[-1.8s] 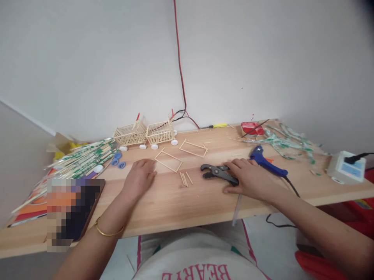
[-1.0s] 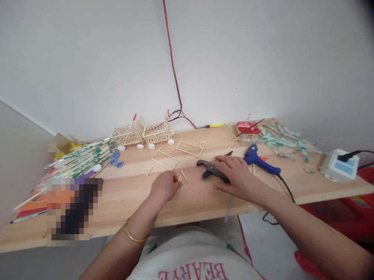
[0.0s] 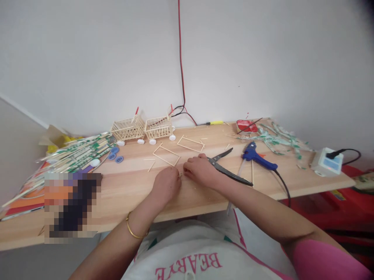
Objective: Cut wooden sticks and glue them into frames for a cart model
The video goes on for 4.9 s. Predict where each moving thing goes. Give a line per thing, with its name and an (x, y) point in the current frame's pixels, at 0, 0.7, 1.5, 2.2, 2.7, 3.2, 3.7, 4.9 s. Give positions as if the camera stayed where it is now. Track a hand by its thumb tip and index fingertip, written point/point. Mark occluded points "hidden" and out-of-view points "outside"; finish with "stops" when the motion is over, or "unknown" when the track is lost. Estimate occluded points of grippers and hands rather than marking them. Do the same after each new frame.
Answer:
short wooden stick: hidden (180, 166) (175, 174) (173, 169) (175, 178) (178, 179) (177, 178) (182, 172)
left hand: (176, 177)/(177, 180) (183, 169)/(182, 174) (176, 177)/(178, 172) (177, 174)/(175, 171) (173, 184)/(177, 176) (150, 167)/(151, 164) (149, 165)/(147, 166) (186, 178)/(186, 180)
right hand: (186, 171)/(187, 172) (184, 167)/(181, 162) (177, 175)/(175, 175) (178, 171)/(178, 169) (177, 182)/(175, 184) (176, 181)/(177, 184) (176, 180)/(177, 183) (183, 176)/(183, 177)

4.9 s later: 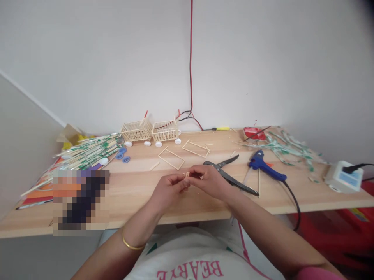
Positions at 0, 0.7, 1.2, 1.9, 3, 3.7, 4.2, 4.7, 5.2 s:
black metal cutting pliers: (226, 172) (226, 172) (226, 172) (226, 172) (220, 170) (208, 181) (209, 182) stops
short wooden stick: (186, 175) (188, 176) (193, 179) (195, 178) (176, 165) (186, 177) (187, 178) stops
left hand: (190, 182)/(190, 183) (191, 182)/(193, 181) (197, 184)/(198, 186) (198, 184)/(200, 184) (178, 165)/(178, 165) (191, 179)/(199, 174) (192, 181)/(200, 175) (194, 183)/(197, 188) (194, 184)/(198, 190)
right hand: (186, 180)/(187, 180) (190, 184)/(190, 176) (193, 181)/(193, 182) (197, 182)/(195, 179) (236, 180)/(222, 163) (222, 194)/(210, 173) (224, 196)/(214, 181) (226, 197)/(217, 186) (225, 198)/(218, 187)

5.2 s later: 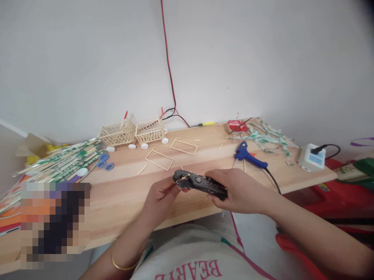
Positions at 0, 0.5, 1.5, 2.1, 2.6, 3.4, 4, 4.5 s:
left hand: (183, 186)/(187, 191) (184, 186)/(188, 194) (184, 187)/(188, 189) (182, 185)/(186, 187) (181, 182)/(181, 183) (181, 181)/(185, 183) (183, 180)/(186, 185) (181, 181)/(186, 182)
right hand: (215, 195)/(207, 185) (215, 196)/(210, 189) (204, 200)/(211, 189) (205, 201)/(212, 189) (200, 200)/(207, 190) (202, 195)/(208, 188) (204, 190)/(208, 187) (205, 196)/(210, 188)

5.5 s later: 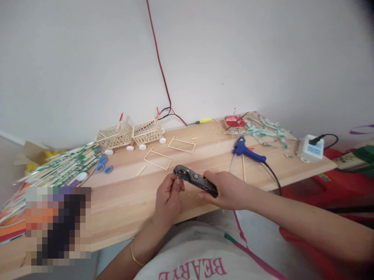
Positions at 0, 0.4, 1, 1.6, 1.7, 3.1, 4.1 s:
short wooden stick: (177, 177) (178, 178) (179, 177) (179, 179) (180, 179) (177, 177) (167, 176)
left hand: (179, 180)/(183, 185) (181, 181)/(186, 186) (183, 180)/(182, 177) (183, 181)/(184, 183) (183, 181)/(185, 183) (181, 179)/(181, 182) (170, 178)/(173, 176)
right hand: (202, 194)/(209, 187) (204, 197)/(212, 190) (202, 196)/(210, 191) (204, 201)/(212, 191) (204, 201)/(212, 191) (199, 195)/(207, 187) (199, 187)/(209, 186)

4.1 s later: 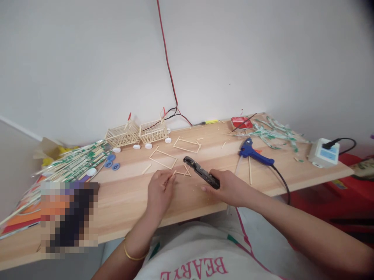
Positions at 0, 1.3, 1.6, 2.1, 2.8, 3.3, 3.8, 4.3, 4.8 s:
black metal cutting pliers: (202, 173) (192, 180) (193, 180) (195, 183) (197, 179) stops
short wooden stick: (172, 174) (174, 179) (175, 179) (176, 181) (181, 176) (180, 180) stops
left hand: (175, 177)/(178, 175) (180, 179)/(185, 178) (181, 180)/(186, 182) (182, 182)/(187, 185) (185, 180)/(189, 182) (186, 180)/(191, 181) stops
right hand: (204, 187)/(213, 187) (197, 197)/(206, 186) (199, 198)/(207, 186) (200, 201)/(208, 187) (204, 196)/(211, 188) (205, 201)/(215, 186) (205, 203)/(214, 186) (205, 204)/(212, 186) (204, 199)/(212, 185)

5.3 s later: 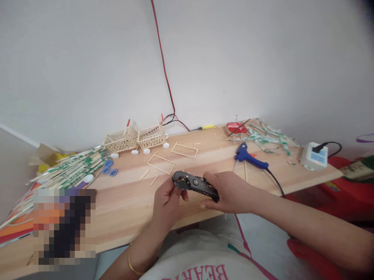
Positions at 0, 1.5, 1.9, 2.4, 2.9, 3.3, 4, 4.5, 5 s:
black metal cutting pliers: (196, 184) (197, 185) (208, 164) (201, 185) (199, 187) (198, 176) (202, 182) (199, 178) (194, 184)
short wooden stick: (176, 184) (177, 185) (184, 182) (180, 184) (177, 188) (173, 175) (163, 181) (164, 180) (174, 182)
left hand: (183, 184)/(188, 183) (182, 184)/(189, 185) (185, 185)/(189, 187) (184, 186)/(188, 188) (181, 188)/(184, 195) (173, 179)/(176, 182) (164, 182)/(161, 186) (164, 178)/(164, 180) (180, 184)/(181, 179)
right hand: (202, 204)/(210, 189) (205, 204)/(212, 188) (206, 185)/(216, 183) (208, 206)/(214, 192) (206, 205)/(213, 189) (204, 194)/(213, 187) (207, 197)/(213, 189) (204, 195)/(205, 181) (200, 204)/(205, 189)

